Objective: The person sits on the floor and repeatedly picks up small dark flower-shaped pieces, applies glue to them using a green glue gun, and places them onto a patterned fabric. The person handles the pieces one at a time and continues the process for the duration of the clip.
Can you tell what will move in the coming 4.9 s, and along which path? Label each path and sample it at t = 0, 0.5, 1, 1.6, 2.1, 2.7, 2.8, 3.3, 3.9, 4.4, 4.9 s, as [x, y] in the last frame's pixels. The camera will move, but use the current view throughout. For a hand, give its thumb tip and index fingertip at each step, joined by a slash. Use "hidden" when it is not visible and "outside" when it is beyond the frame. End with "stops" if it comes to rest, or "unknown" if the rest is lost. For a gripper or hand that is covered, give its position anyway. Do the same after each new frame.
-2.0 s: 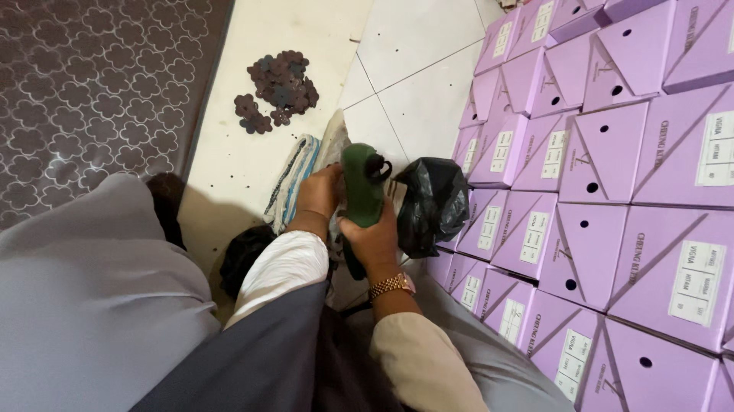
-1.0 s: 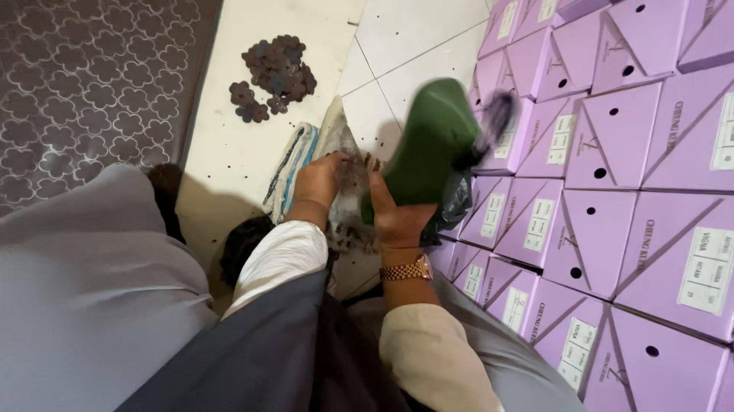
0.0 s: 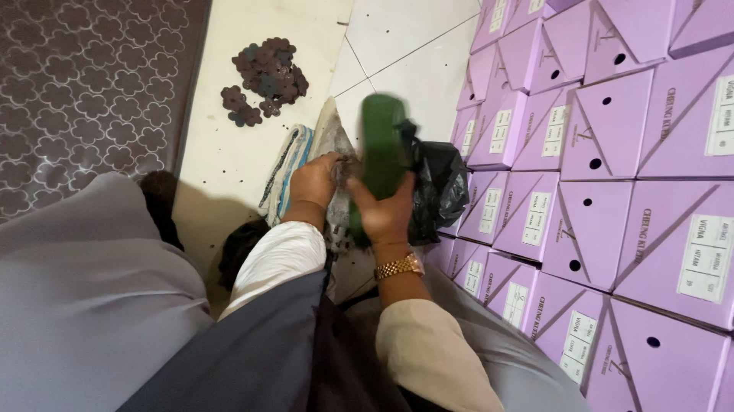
green sandal: [381, 158] [362, 177] [359, 182] [359, 179] [376, 197] [376, 194] [374, 190] [368, 170] [358, 174] [359, 176] [364, 174]
right hand: [352, 183]/[386, 162] [343, 195]/[366, 178] [339, 200]/[365, 183] [342, 201]/[363, 182] [372, 195]/[356, 206] [356, 201]/[356, 205] [354, 204]/[364, 198] [348, 196]/[384, 166] [344, 200]/[378, 165] [343, 201]/[380, 166] [343, 201]/[369, 170]

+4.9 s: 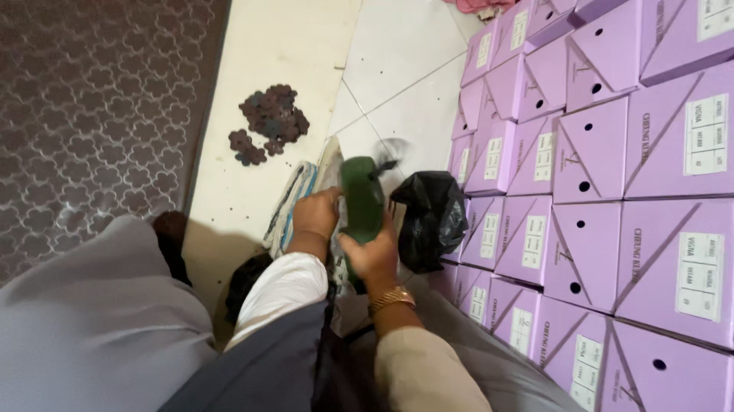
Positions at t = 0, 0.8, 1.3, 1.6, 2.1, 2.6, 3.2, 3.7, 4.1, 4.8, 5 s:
green sandal: [362, 206] [415, 237] [414, 257] stops
thin metal punch: hidden [338, 196] [340, 205] [346, 209] [345, 208] [373, 200] [418, 202] [427, 208] [394, 226] [369, 230] [364, 232]
dark flower-shaped piece: hidden hidden [332, 196] [332, 198] [337, 195] [367, 179] [420, 189] [380, 153] [293, 189] hidden hidden
left hand: [333, 196]/[338, 194] [337, 202]/[336, 188] [336, 207]/[328, 184] [333, 208]/[328, 195] [330, 199]/[328, 196] [364, 181]/[360, 177] [413, 194]/[409, 185] [382, 164]/[366, 142] [294, 186]/[289, 183] [322, 188]/[324, 198] [321, 273]/[327, 254]
right hand: [343, 234]/[367, 203] [364, 214]/[395, 197] [341, 207]/[344, 200] [348, 217]/[353, 215] [348, 217]/[354, 213] [374, 214]/[378, 213] [418, 216]/[416, 216] [432, 220]/[410, 222] [401, 231]/[412, 228] [365, 232]/[358, 238] [361, 237]/[360, 239]

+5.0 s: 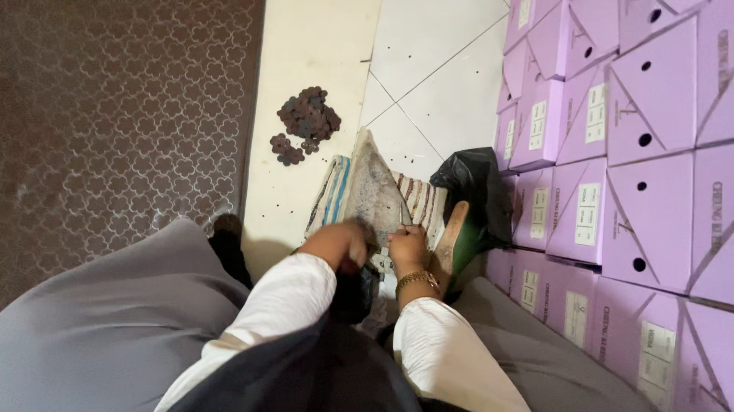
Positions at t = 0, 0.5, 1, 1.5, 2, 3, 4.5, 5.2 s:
thin metal punch: [401, 217] [412, 220] [422, 222] [410, 223] [424, 215] hidden [406, 204] [397, 178]
left hand: [359, 260]/[365, 242] [340, 309]/[334, 304] [342, 294]/[338, 293] [342, 270]/[342, 269] [347, 270]/[351, 261] [313, 299]/[315, 294] [366, 196]/[362, 190] [360, 207]/[364, 196]
right hand: [398, 223]/[398, 226] [424, 225]/[425, 231] [404, 242]/[425, 232] [403, 227]/[413, 228] [418, 212]/[420, 212] [365, 270]/[369, 259] [398, 212]/[409, 197] [399, 183]/[396, 184]

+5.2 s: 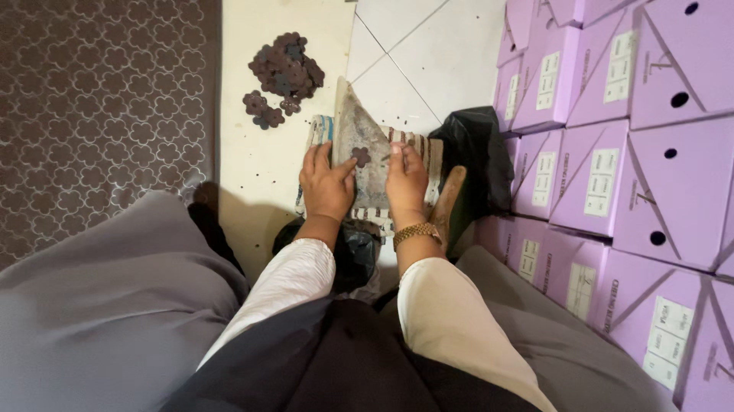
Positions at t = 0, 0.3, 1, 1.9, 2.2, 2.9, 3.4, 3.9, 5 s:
green sandal: [452, 209] [452, 209] [452, 209] [452, 209] [452, 209] [452, 209] [452, 209] [450, 198] [448, 192]
thin metal punch: [392, 141] [387, 157] [381, 162] [377, 162] [374, 161] [370, 157] stops
left hand: [351, 174]/[355, 161] [352, 172]/[355, 161] [357, 179]/[359, 161] [333, 167]/[318, 148] [357, 165]/[351, 144] [363, 162]/[366, 144] stops
right hand: [394, 147]/[390, 147] [380, 157]/[379, 153] [373, 164]/[373, 156] [371, 163]/[369, 154] [372, 163]/[371, 156] [368, 162]/[369, 157] [424, 173]/[459, 174] [431, 200]/[442, 210] [424, 201]/[446, 206]

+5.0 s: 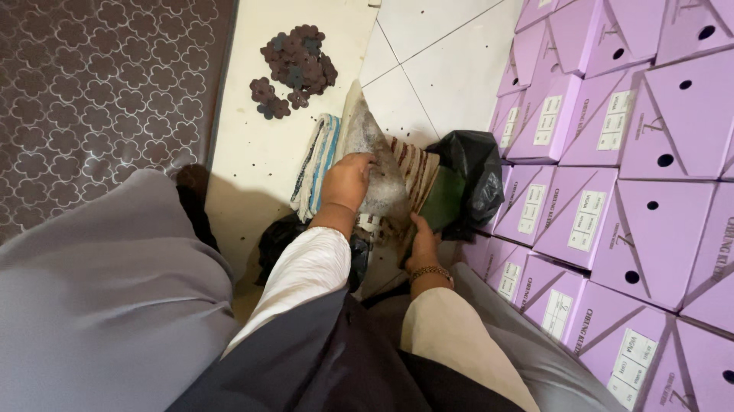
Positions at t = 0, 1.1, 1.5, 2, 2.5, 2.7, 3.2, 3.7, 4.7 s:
green sandal: [436, 208] [408, 174] [418, 162] [417, 169] [400, 177] [437, 160] [429, 155] [410, 171] [399, 177]
right hand: [414, 214]/[431, 221] [376, 203]/[428, 170] [377, 196]/[433, 167] [382, 197]/[431, 165] [378, 211]/[420, 170] [382, 191]/[431, 164] [382, 191]/[437, 161] [382, 203]/[425, 168] [378, 213]/[416, 175]

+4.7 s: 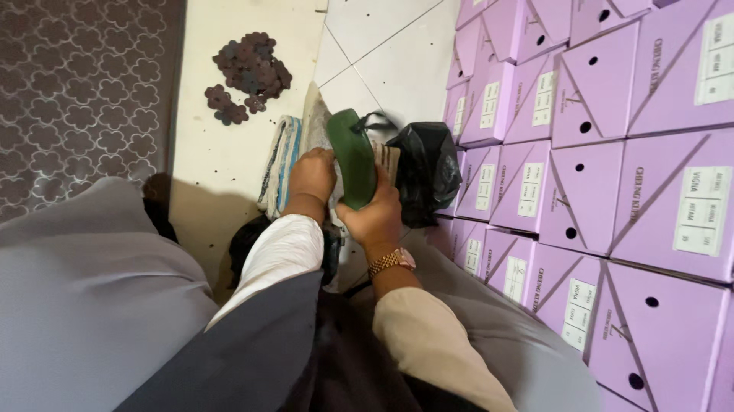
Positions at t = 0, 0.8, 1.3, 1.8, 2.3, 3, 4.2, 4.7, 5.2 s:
green sandal: [353, 162] [382, 136] [384, 174] [397, 174] [400, 183] stops
thin metal punch: hidden [340, 154] [339, 155] [339, 161] [340, 167] [343, 156] [338, 161] [353, 175] [348, 179]
dark flower-shaped piece: [336, 164] [336, 164] [336, 164] [336, 164] [328, 157] [332, 141] [325, 130] [329, 132] [294, 122]
left hand: [326, 160]/[333, 158] [328, 161]/[334, 157] [330, 158]/[335, 151] [317, 170]/[308, 146] [319, 165]/[317, 158] [332, 146]/[333, 137] [323, 139]/[319, 133] [324, 136]/[320, 132] [293, 125]/[288, 120]
right hand: [341, 202]/[373, 163] [343, 181]/[380, 149] [356, 197]/[385, 181] [370, 185]/[413, 173] [337, 169]/[340, 163] [348, 166]/[351, 163] [344, 160]/[335, 175] [347, 179]/[341, 179] [340, 184]/[338, 188]

